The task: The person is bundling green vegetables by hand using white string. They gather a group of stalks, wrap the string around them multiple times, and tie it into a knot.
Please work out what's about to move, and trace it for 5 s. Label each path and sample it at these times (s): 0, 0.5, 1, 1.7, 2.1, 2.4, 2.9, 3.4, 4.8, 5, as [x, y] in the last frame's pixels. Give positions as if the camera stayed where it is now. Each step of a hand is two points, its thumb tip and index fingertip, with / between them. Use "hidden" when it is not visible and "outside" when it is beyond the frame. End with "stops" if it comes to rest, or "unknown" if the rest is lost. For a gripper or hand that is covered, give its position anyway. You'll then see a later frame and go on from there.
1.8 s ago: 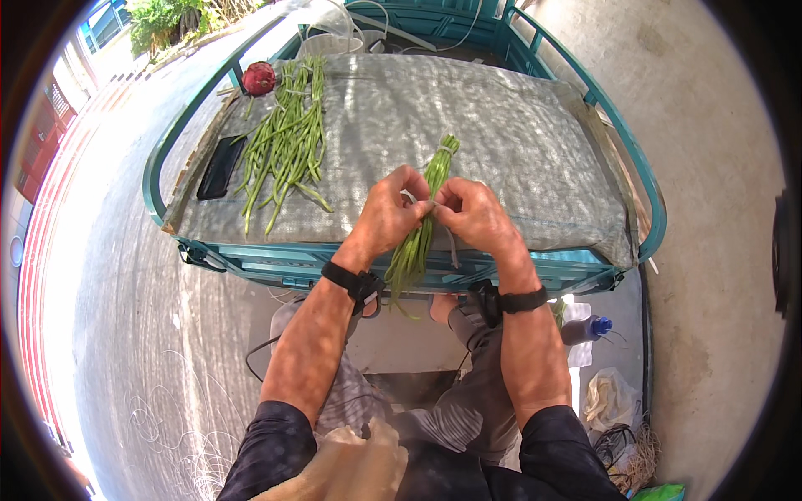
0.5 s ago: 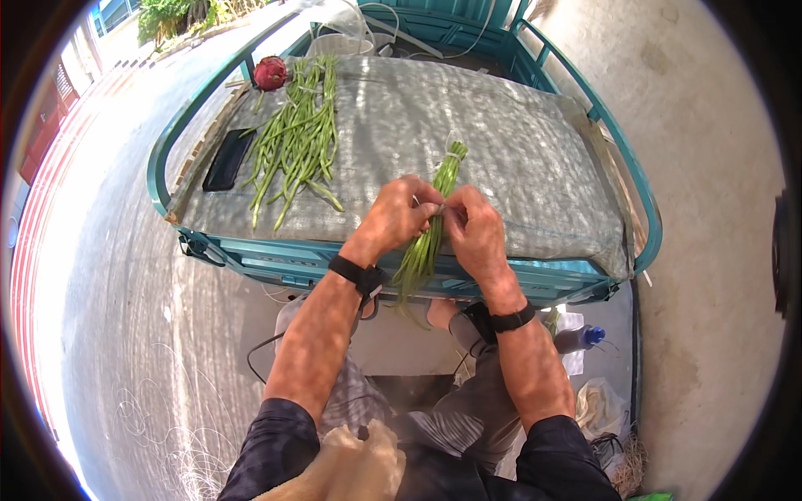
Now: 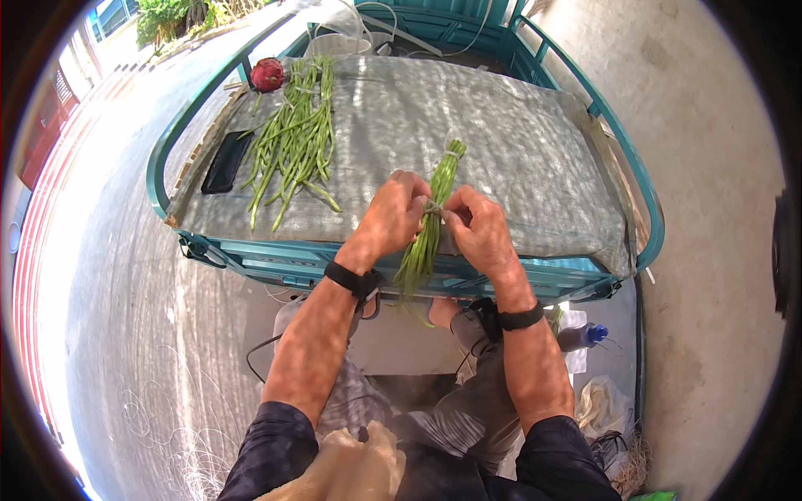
bundle of long green beans: [429, 222] [431, 220] [431, 219] [436, 219] [450, 179] [452, 172] [368, 180] [310, 87] [324, 128] [332, 127]
left hand: [424, 197]/[422, 198] [412, 203]/[415, 192] [418, 197]/[416, 194] [425, 200]/[417, 192] [446, 203]/[434, 173] [450, 212]/[436, 172] [362, 170]/[357, 141] [310, 25]/[300, 18] [346, 115]/[336, 106] [358, 120]/[343, 111]
right hand: [449, 213]/[453, 208] [451, 222]/[457, 217] [458, 209]/[463, 209] [440, 189]/[464, 183] [447, 177]/[458, 163] [453, 179]/[460, 158] [487, 181]/[482, 161] [469, 200]/[470, 180] [440, 235]/[446, 218] [449, 230]/[453, 217]

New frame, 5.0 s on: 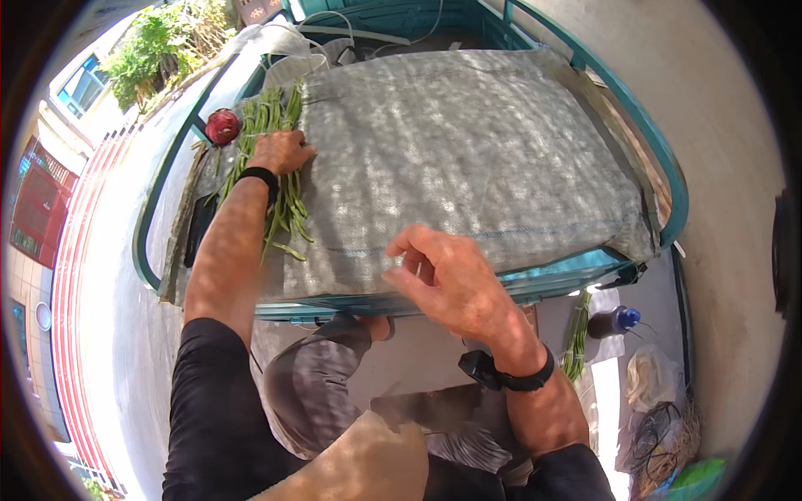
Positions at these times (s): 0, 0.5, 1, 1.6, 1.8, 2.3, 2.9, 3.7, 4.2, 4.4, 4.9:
bundle of long green beans: [576, 338] [576, 338] [576, 338] [576, 338] [576, 338] [576, 338] [585, 335] [574, 333] [577, 343] [605, 347] [667, 199]
left hand: [313, 151]/[300, 146] [325, 104]/[327, 96] [383, 186]/[405, 188] [381, 210]/[394, 216] [385, 209]/[394, 216] [382, 211]/[388, 214] [394, 217]/[396, 217] [398, 240]/[399, 240] [412, 243]/[414, 244] [418, 238]/[418, 242] [386, 211]/[389, 208]
right hand: [402, 271]/[405, 254] [366, 256]/[377, 242] [465, 169]/[462, 178] [418, 197]/[421, 207] [432, 193]/[430, 203] [701, 209]/[680, 210] [576, 343]/[580, 341] [555, 347]/[568, 345] [561, 366]/[565, 361] [590, 360]/[597, 356] [637, 214]/[657, 201]

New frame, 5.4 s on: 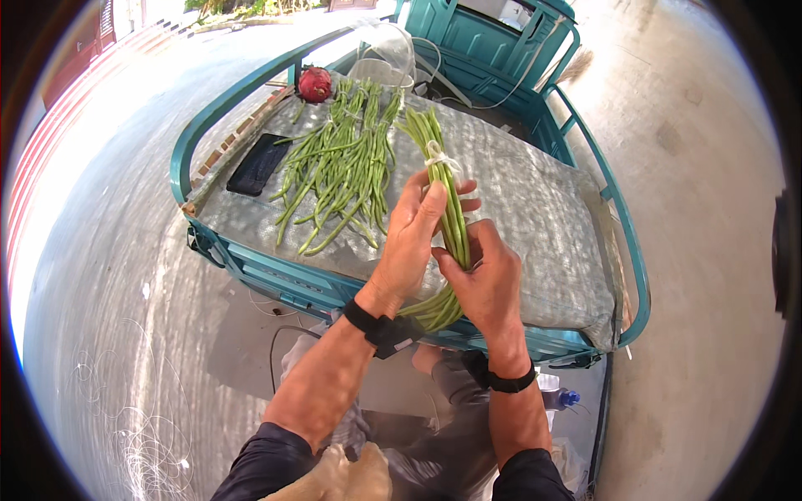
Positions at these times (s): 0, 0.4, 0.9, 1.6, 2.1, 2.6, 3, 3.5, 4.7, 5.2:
bundle of long green beans: [452, 225] [454, 243] [434, 244] [436, 254] [413, 243] [410, 243] [410, 244] [415, 246] [438, 237] [446, 249]
white string: [557, 313] [506, 300] [436, 282] [445, 287] [434, 281] [438, 278] [442, 286] [446, 283] [532, 281] [503, 280]
white string: [439, 158] [442, 168] [417, 173] [412, 176] [378, 185] [370, 184] [380, 181] [393, 182] [447, 192] [476, 217]
left hand: [437, 184]/[451, 172] [450, 197]/[455, 199] [448, 206]/[438, 199] [420, 184]/[437, 196] [402, 187]/[404, 197] [395, 187]/[396, 195] [399, 181]/[404, 195] [405, 184]/[415, 199] [451, 207]/[455, 224] [453, 208]/[476, 242]
right hand: [441, 254]/[465, 240] [439, 255]/[457, 245] [467, 250]/[447, 257] [459, 264]/[433, 258] [450, 295]/[451, 283] [461, 297]/[465, 300] [494, 289]/[496, 296] [478, 267]/[483, 258] [556, 246]/[555, 248] [523, 250]/[521, 246]

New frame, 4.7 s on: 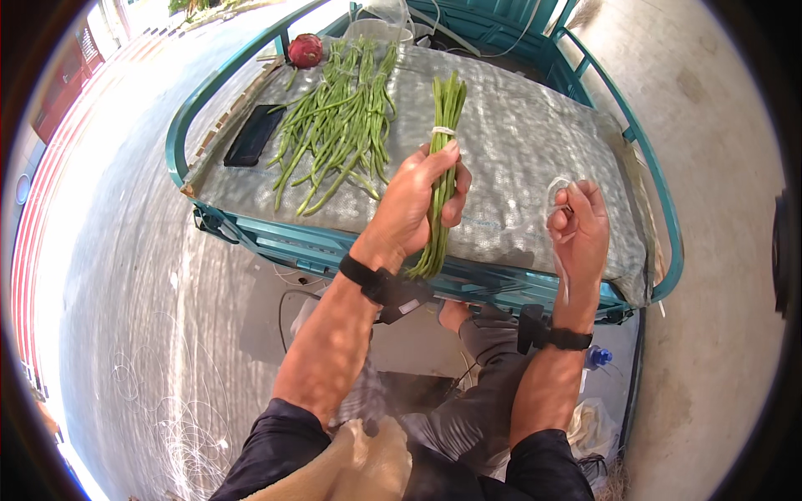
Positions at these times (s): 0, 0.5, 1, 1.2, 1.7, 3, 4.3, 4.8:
bundle of long green beans: [442, 182] [454, 194] [466, 204] [469, 208] [462, 208] [441, 213] [444, 200] [486, 198]
white string: [554, 225] [524, 225] [517, 235] [516, 246] [514, 251] [579, 221] [623, 245] hidden
white string: [444, 130] [486, 155] [499, 169] [505, 174] [502, 188] [554, 189] [622, 232] hidden
left hand: [450, 146]/[458, 165] [452, 147]/[482, 183] [463, 157]/[487, 190] [471, 162]/[490, 195] [463, 163]/[481, 196] [459, 164]/[466, 192] [458, 147]/[471, 171] [509, 177]/[509, 185]
right hand: [577, 185]/[577, 188] [539, 190]/[536, 186] [516, 199]/[520, 193] [497, 203]/[508, 200] [504, 213]/[513, 222] [625, 201]/[622, 210] [643, 247]/[642, 249] [594, 200]/[569, 198]

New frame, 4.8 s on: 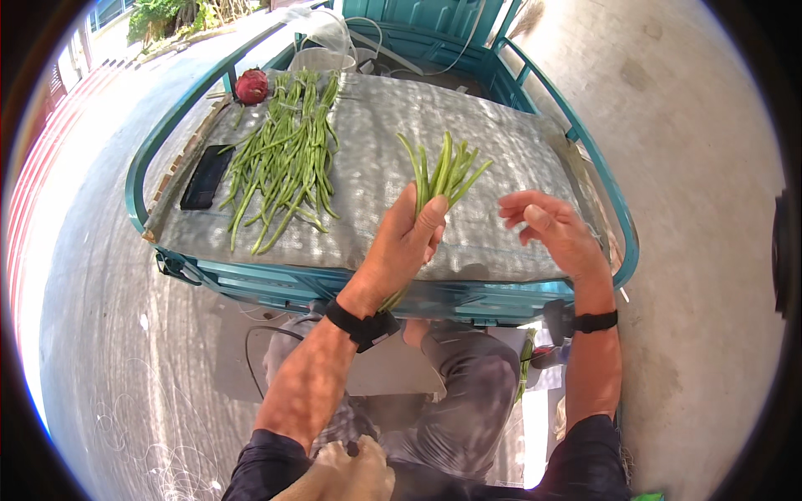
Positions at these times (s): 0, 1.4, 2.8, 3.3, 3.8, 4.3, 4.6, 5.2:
bundle of long green beans: [424, 219] [570, 238] [535, 237] stops
left hand: [441, 198]/[444, 204] [476, 292]/[479, 275] [451, 265]/[445, 249] [453, 263]/[447, 247] [451, 260]/[449, 250] [455, 267]/[456, 263] [457, 273]/[458, 269] [477, 274]/[478, 273]
right hand: [529, 207]/[507, 207] [697, 177]/[678, 169] [529, 145]/[536, 154] [574, 183]/[566, 180] [569, 337]/[560, 336] [516, 370]/[525, 368] [507, 371]/[520, 371] [496, 388]/[505, 387]

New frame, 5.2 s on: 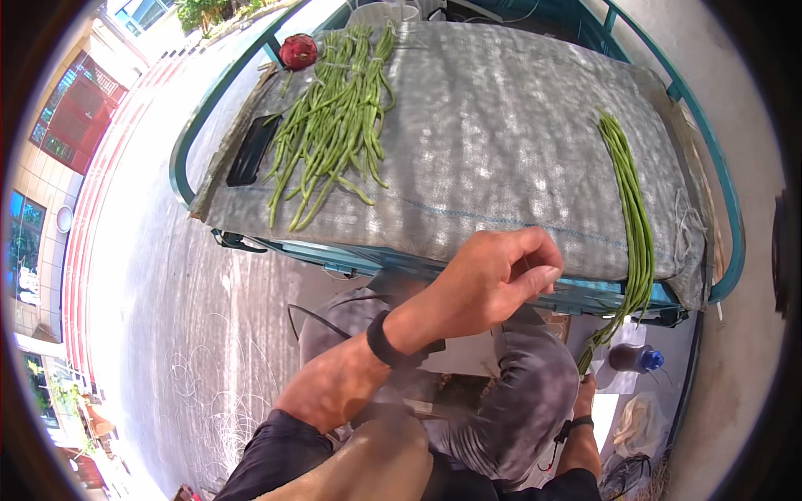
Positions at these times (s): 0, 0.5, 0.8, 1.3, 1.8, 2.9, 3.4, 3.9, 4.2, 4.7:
bundle of long green beans: [586, 361] [596, 426] [671, 434] [759, 260] [755, 259] [433, 204] [442, 212] [469, 227] [474, 225] [459, 224]
left hand: [548, 272]/[551, 269] [527, 254]/[529, 251] [515, 237]/[516, 230] [462, 168]/[465, 167] [401, 137]/[439, 150] [418, 150]/[462, 136] [433, 157]/[452, 151] [478, 191]/[503, 181] [487, 200]/[506, 180] [466, 186]/[483, 179]
right hand: [569, 377]/[578, 377] [623, 394]/[616, 398] [706, 362]/[700, 362] [772, 230]/[757, 204] unknown

